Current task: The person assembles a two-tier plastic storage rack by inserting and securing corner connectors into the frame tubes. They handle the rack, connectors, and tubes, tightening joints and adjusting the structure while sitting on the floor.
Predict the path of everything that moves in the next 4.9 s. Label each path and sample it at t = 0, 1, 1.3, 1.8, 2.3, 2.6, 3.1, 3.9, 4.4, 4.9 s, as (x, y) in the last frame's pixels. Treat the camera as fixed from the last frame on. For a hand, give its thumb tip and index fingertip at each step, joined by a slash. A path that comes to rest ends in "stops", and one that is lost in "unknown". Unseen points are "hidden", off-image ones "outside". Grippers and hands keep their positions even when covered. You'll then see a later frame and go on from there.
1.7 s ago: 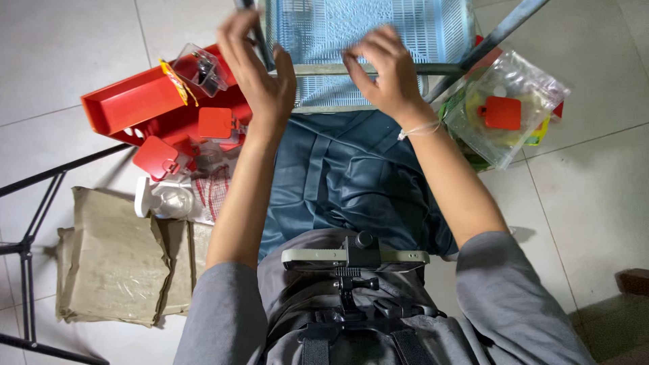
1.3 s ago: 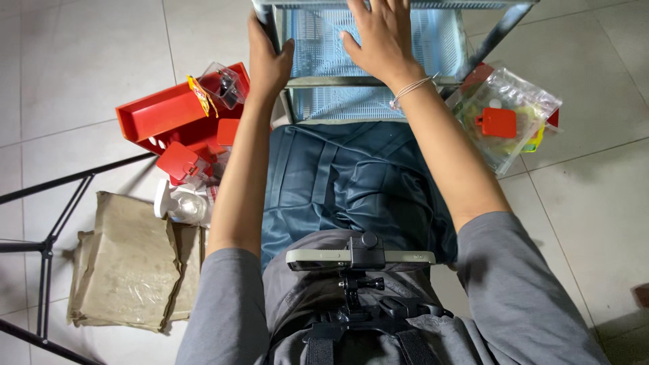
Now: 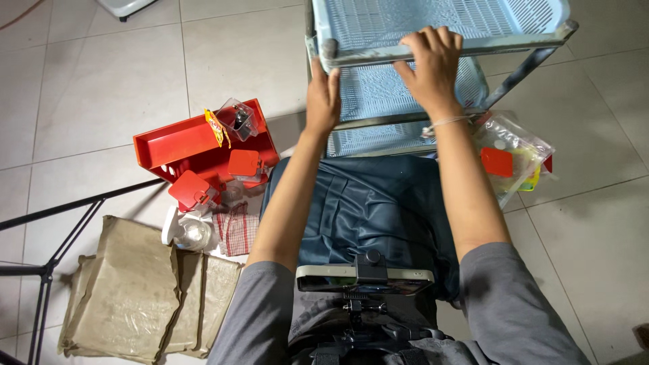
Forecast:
light blue plastic storage rack: (416, 63) (413, 86) (415, 85) (414, 93) (418, 96) (425, 85) (428, 72) (398, 71) (400, 71) (410, 78)
grey and blue corner cap: (330, 48) (341, 52) (342, 63) (343, 63) (343, 62) (347, 65) (353, 65) (366, 71) stops
left hand: (333, 68)/(327, 55) (341, 79)/(336, 59) (354, 94)/(348, 77) (356, 86)/(354, 83) (355, 83)/(356, 86) (356, 85)/(357, 90) (360, 93)/(358, 101) (373, 110)/(372, 112) (380, 100)/(366, 92) (384, 99)/(379, 101)
right hand: (396, 59)/(405, 50) (329, 64)/(347, 48) (327, 76)/(348, 56) unknown

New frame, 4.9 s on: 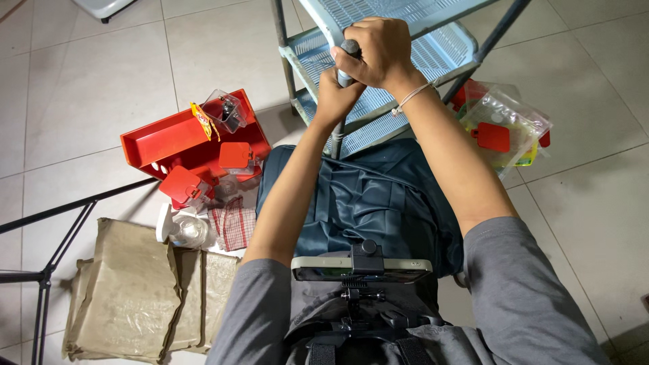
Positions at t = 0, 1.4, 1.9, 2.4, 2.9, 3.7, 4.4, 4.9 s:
light blue plastic storage rack: (390, 56) (384, 63) (376, 77) (376, 80) (378, 74) (370, 79) (372, 96) (380, 110)
grey and blue corner cap: (350, 49) hidden (340, 52) (341, 52) (349, 26) (342, 55) (319, 88) (305, 109)
left hand: (366, 79)/(362, 83) (358, 96)/(347, 102) (356, 99)/(345, 103) (356, 101)/(346, 104) (356, 99)/(345, 102) (356, 100)/(345, 102) (356, 100)/(346, 103) (315, 114)/(310, 95)
right hand: (334, 53)/(359, 53) (328, 48)/(361, 55) (337, 72)/(348, 45) (332, 67)/(364, 50) (367, 34)/(372, 30) (347, 65)/(336, 45) unknown

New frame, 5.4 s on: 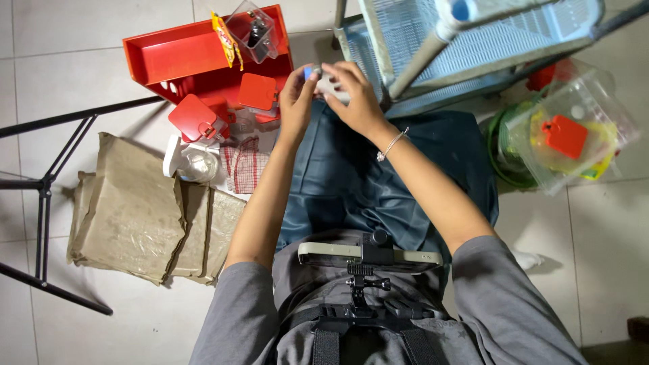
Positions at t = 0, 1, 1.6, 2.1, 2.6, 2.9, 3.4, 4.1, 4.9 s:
light blue plastic storage rack: (472, 41) (472, 41) (472, 41) (472, 41) (472, 41) (472, 41) (472, 41) (421, 98) (433, 44)
grey and blue corner cap: (313, 73) (286, 115) (271, 83) (260, 72) (282, 111) stops
red plastic spice shelf: (208, 56) (211, 52) (207, 78) stops
left hand: (312, 77)/(314, 67) (284, 108)/(286, 115) (269, 72)/(268, 76) (260, 65)/(253, 64) (284, 113)/(267, 96) (296, 104)/(281, 87) (345, 117)/(344, 99) (401, 119)/(399, 97) (402, 91)/(394, 81)
right hand: (326, 96)/(323, 69) (307, 116)/(308, 97) (307, 88)/(316, 71) (310, 89)/(315, 74) (309, 96)/(310, 82) (309, 111)/(307, 100) (338, 158)/(336, 157) (414, 140)/(417, 131) (393, 79)/(406, 57)

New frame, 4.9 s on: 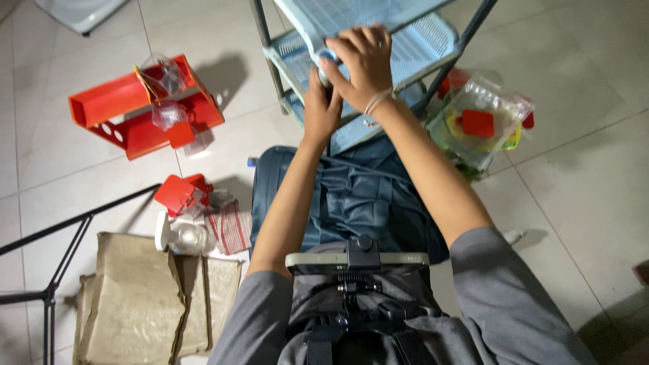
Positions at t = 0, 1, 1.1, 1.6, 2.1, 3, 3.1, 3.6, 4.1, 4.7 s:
light blue plastic storage rack: (370, 56) (393, 17) (394, 19) (389, 19) (386, 20) (367, 21) stops
left hand: (340, 81)/(330, 74) (346, 104)/(340, 88) (346, 105)/(340, 86) (348, 95)/(329, 81) (344, 91)/(344, 87) (354, 96)/(347, 96) (350, 92)/(349, 88) (342, 71)/(353, 73) (338, 62)/(351, 78) (341, 69)/(348, 87)
right hand: (320, 61)/(328, 39) (322, 67)/(342, 62) (322, 67)/(342, 61) (312, 63)/(341, 58) (314, 69)/(349, 53) (347, 70)/(360, 42) (359, 67)/(364, 37) (354, 66)/(369, 36) (352, 62)/(368, 32) (353, 55)/(374, 27)

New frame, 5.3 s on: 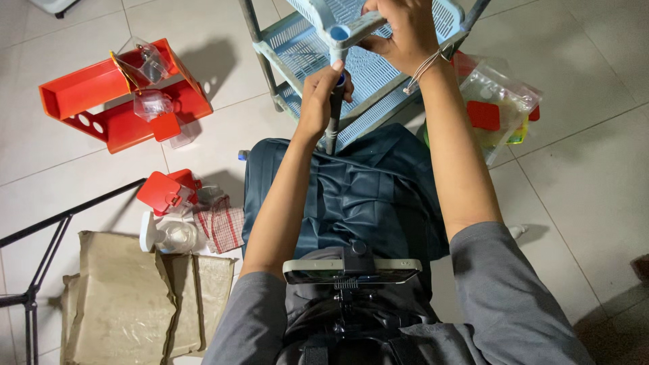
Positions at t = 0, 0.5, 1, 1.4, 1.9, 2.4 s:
light blue plastic storage rack: (357, 56) (362, 66) (360, 63) (367, 72) (358, 94) (358, 100)
right hand: (357, 47)/(373, 18) (356, 47)/(368, 27) (359, 68)/(379, 14) (368, 279)/(367, 252) (370, 300)/(369, 270) (366, 290)/(362, 263)

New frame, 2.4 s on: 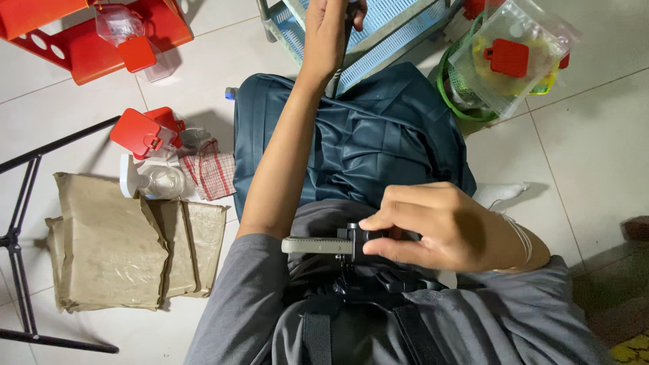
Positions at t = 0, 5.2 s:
light blue plastic storage rack: (367, 28) outside
left hand: outside/(359, 10) outside
right hand: (373, 255)/(371, 228) outside

